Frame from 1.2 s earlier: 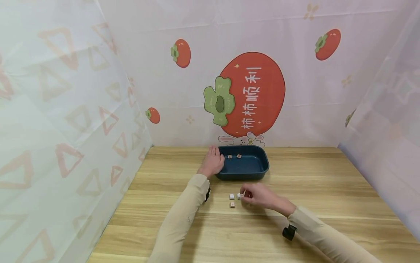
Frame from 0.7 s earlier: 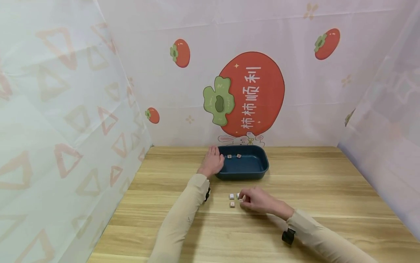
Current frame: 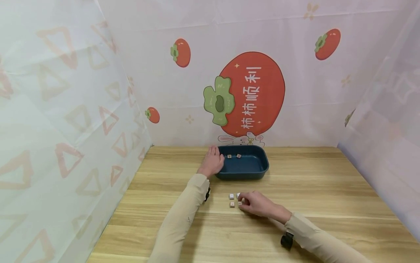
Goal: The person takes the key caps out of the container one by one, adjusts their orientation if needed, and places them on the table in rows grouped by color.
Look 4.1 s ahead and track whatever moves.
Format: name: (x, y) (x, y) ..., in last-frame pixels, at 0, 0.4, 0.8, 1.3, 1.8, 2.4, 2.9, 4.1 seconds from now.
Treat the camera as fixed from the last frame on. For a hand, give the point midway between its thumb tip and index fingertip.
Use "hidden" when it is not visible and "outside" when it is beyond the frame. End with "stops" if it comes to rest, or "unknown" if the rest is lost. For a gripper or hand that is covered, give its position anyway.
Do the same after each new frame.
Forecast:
right hand: (239, 207) (240, 206) (241, 197) (242, 186) (241, 176) (242, 166) (241, 161) (239, 159)

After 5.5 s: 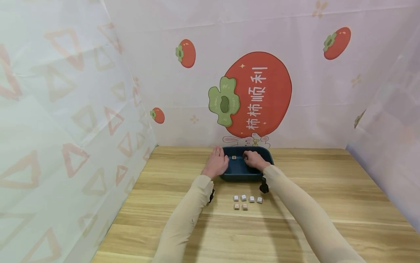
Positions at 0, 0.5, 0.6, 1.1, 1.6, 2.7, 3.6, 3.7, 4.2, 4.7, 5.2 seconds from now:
pink key cap: (245, 157) hidden hidden hidden (251, 157) (253, 161) (253, 179) (252, 181) (252, 189) (252, 199) (253, 206)
right hand: (245, 159) (246, 161) (247, 160) (247, 156) (250, 158) (251, 163) (252, 181) (252, 184) (251, 192) (251, 202) (252, 209)

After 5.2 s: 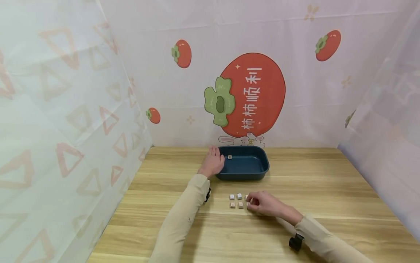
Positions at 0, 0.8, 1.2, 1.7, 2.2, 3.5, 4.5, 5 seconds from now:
right hand: (248, 207) (248, 208) (248, 205) (245, 192) (240, 178) (233, 162) (230, 158) (229, 159)

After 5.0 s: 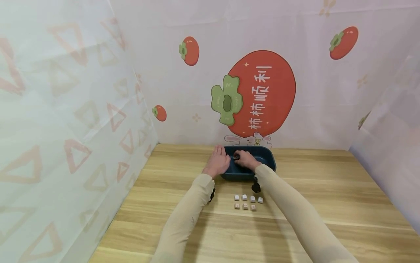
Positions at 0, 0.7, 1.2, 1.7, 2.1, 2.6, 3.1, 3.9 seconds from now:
pink key cap: (236, 157) (239, 156) (241, 156) (243, 159) (246, 161) (249, 163) (252, 168) (259, 186)
right hand: (234, 159) (238, 159) (240, 158) (242, 160) (245, 162) (248, 165) (250, 170) (259, 189)

